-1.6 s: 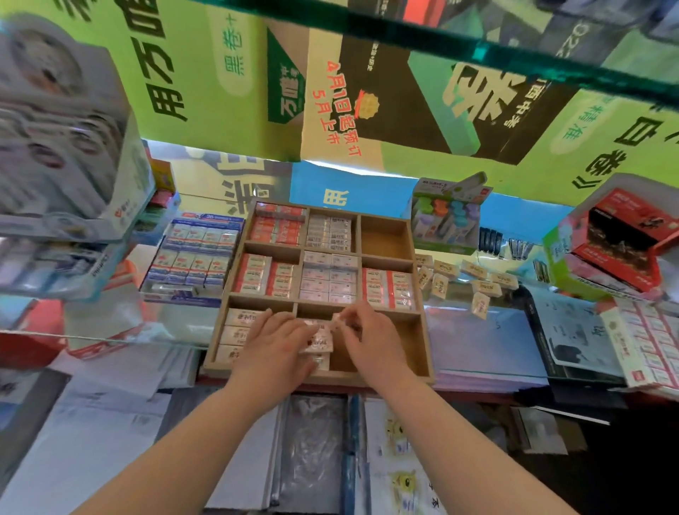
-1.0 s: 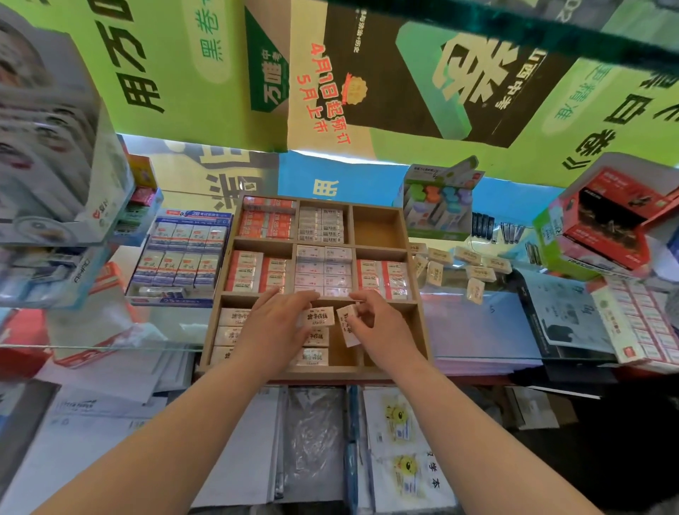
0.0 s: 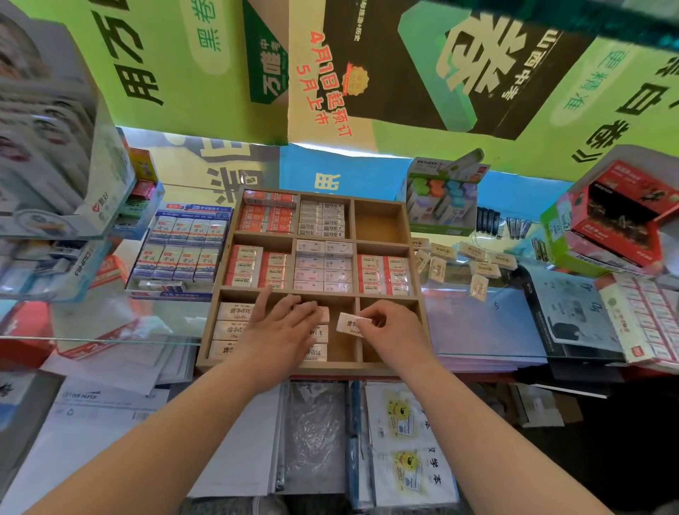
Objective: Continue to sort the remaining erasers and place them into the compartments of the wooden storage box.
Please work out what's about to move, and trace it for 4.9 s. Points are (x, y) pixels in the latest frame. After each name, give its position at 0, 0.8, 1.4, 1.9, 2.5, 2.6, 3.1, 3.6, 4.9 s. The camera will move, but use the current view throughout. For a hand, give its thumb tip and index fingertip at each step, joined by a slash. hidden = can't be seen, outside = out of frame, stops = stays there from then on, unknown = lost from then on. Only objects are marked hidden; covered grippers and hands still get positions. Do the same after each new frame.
white eraser in printed sleeve: (353, 325) (344, 336) (338, 344) (336, 344) (341, 343) (341, 343) (341, 343) (341, 343) hidden
white eraser in printed sleeve: (478, 287) (478, 287) (478, 287) (478, 287) (478, 287) (478, 287) (478, 289) (454, 286) (336, 343)
left hand: (317, 328)/(324, 296) (317, 334)/(332, 305) (315, 335)/(331, 308) (318, 339)/(335, 315) (343, 333)/(354, 311) (370, 337)/(379, 313) (417, 343)/(389, 364) (342, 346)/(304, 304) (317, 369)/(304, 308)
right hand: (353, 317)/(351, 314) (329, 319)/(326, 308) (337, 332)/(334, 323) (341, 339)/(332, 318) (450, 303)/(438, 291) (467, 307)/(463, 292) (476, 297)/(472, 284) (437, 292)/(449, 280) (340, 344)/(331, 319)

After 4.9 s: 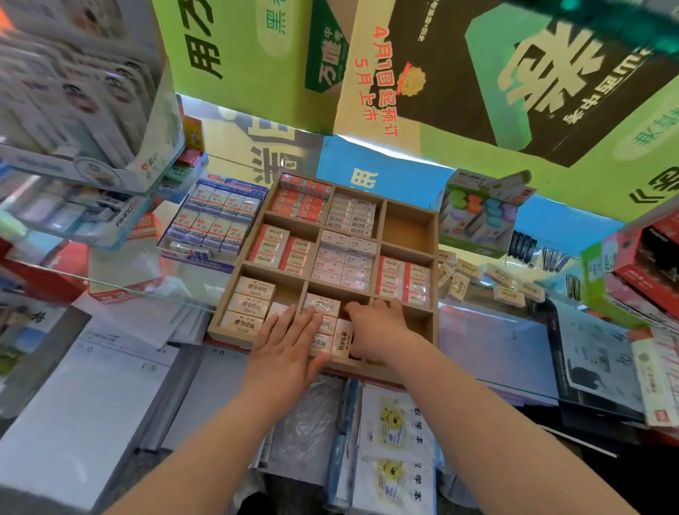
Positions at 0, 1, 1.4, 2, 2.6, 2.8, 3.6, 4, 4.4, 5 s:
white eraser in printed sleeve: (458, 286) (458, 286) (458, 286) (458, 285) (458, 284) (455, 281) (464, 284) (390, 339) (398, 337) (390, 345)
white eraser in printed sleeve: (445, 275) (445, 275) (445, 275) (445, 275) (445, 275) (441, 277) (452, 285) (382, 347) (388, 348) (389, 354)
left hand: (320, 358)/(319, 298) (340, 336)/(340, 308) (402, 347)/(387, 296) (397, 349)/(386, 303) (374, 358)/(364, 316) (392, 357)/(384, 309) (389, 355)/(383, 309) (351, 336)/(355, 312) (367, 342)/(369, 312) (374, 339)/(378, 311)
right hand: (347, 340)/(342, 314) (371, 328)/(368, 301) (460, 311)/(471, 288) (429, 297)/(434, 260) (450, 287)/(458, 269) (431, 283)/(461, 267) (439, 292)/(466, 266) (387, 350)/(376, 313) (393, 345)/(387, 308) (391, 344)/(380, 318)

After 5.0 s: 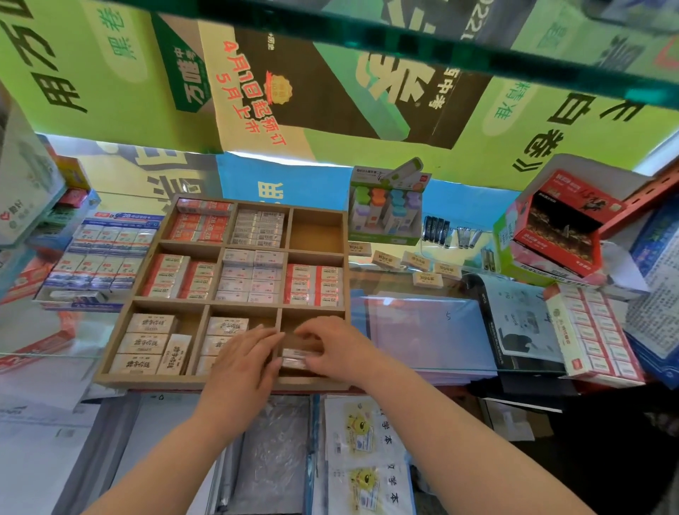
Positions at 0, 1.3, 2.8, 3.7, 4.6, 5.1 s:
white eraser in printed sleeve: (428, 279) (422, 291) (370, 314) (288, 337) (275, 329) (275, 329)
white eraser in printed sleeve: (449, 270) (431, 276) (379, 312) hidden hidden hidden
left hand: (279, 351)/(282, 320) (357, 392)/(352, 343) (358, 307)/(364, 300) (269, 352)/(272, 327) (263, 362)/(266, 341) (267, 355)/(270, 331)
right hand: (300, 352)/(288, 328) (419, 289)/(419, 276) (361, 314)/(346, 290) (299, 342)/(293, 324) (295, 357)/(287, 348) (303, 348)/(290, 334)

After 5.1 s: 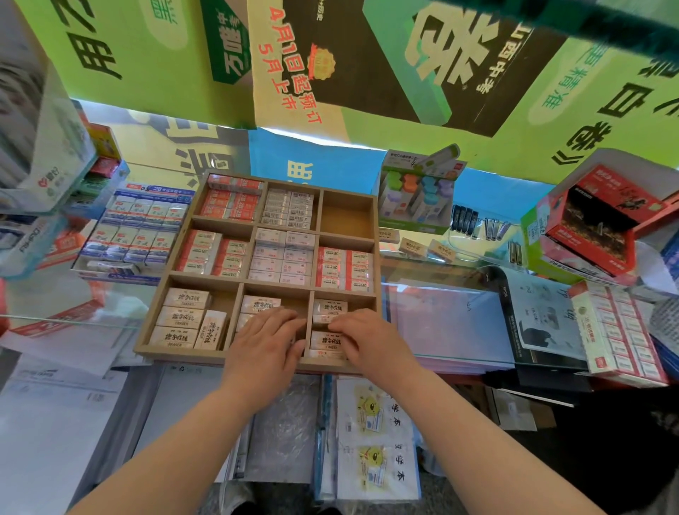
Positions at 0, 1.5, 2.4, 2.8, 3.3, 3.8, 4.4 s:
white eraser in printed sleeve: (327, 355) (336, 352) (336, 311) (327, 319) (331, 310) (328, 338) (323, 348)
left hand: (302, 336)/(304, 312) (301, 341)/(301, 318) (300, 344)/(296, 334) (300, 333)/(293, 337) (292, 330)/(298, 309) (292, 333)/(298, 313) (297, 331)/(299, 307)
right hand: (338, 331)/(323, 317) (324, 366)/(323, 346) (333, 314)/(336, 309) (325, 323)/(330, 317) (329, 312)/(333, 307) (332, 332)/(320, 323) (335, 338)/(328, 337)

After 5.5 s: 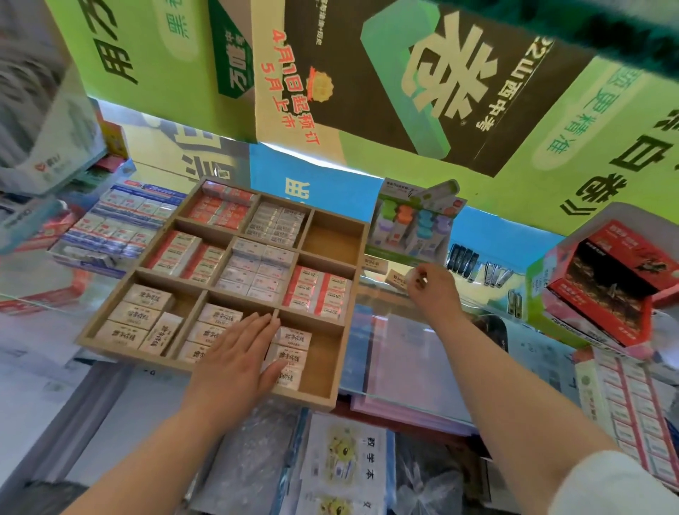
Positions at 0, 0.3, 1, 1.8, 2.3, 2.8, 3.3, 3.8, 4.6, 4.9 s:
white eraser in printed sleeve: (419, 280) hidden hidden (293, 355) (298, 358) (294, 349) (292, 354) stops
white eraser in printed sleeve: (398, 280) (396, 283) (292, 344) (327, 337) (338, 344) (325, 332) (308, 332) (297, 334) stops
left hand: (272, 368)/(276, 303) (271, 373)/(279, 302) (247, 341)/(245, 301) (291, 337)/(304, 319) (310, 354)/(321, 340) (296, 327)/(311, 305) (291, 333)/(294, 324) (293, 335)/(310, 302) (294, 328)/(299, 331) (287, 351)/(296, 311)
right hand: (414, 274)/(412, 276) (398, 289)/(399, 281) (289, 349)/(288, 326) (318, 343)/(324, 324) (331, 350)/(337, 337) (316, 334)/(319, 319) (304, 330)/(307, 313) (296, 338)/(292, 309) (314, 330)/(303, 321) (311, 342)/(304, 317)

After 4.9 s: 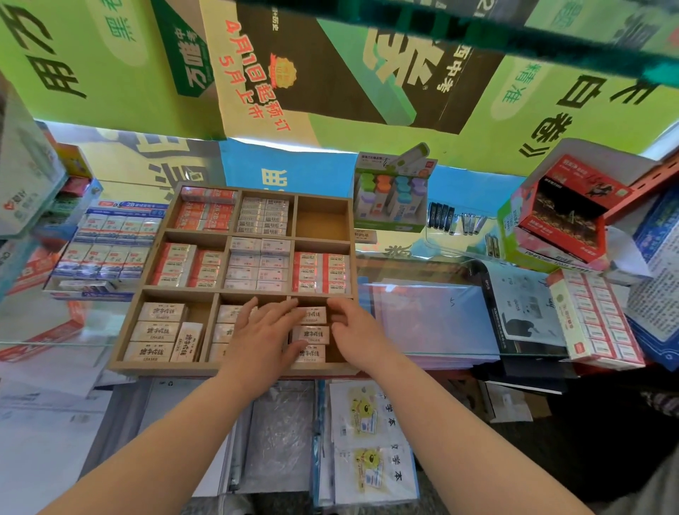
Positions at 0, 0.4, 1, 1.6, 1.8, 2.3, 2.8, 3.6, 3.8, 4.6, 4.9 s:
white eraser in printed sleeve: (365, 236) (365, 236) (365, 236) (367, 245) (366, 242) (363, 257) (366, 282) (334, 345) stops
left hand: (308, 331)/(306, 294) (306, 336)/(300, 293) (305, 331)/(305, 319) (299, 325)/(296, 308) (299, 335)/(296, 319) (297, 327)/(297, 308) stops
right hand: (329, 318)/(316, 297) (324, 337)/(311, 317) (380, 276)/(368, 262) (374, 251)/(366, 238) (367, 255)/(373, 234) (364, 266)/(369, 259) (369, 288)/(363, 278) (325, 328)/(325, 315) (338, 322)/(332, 306) (332, 335)/(329, 318) (338, 321)/(331, 305)

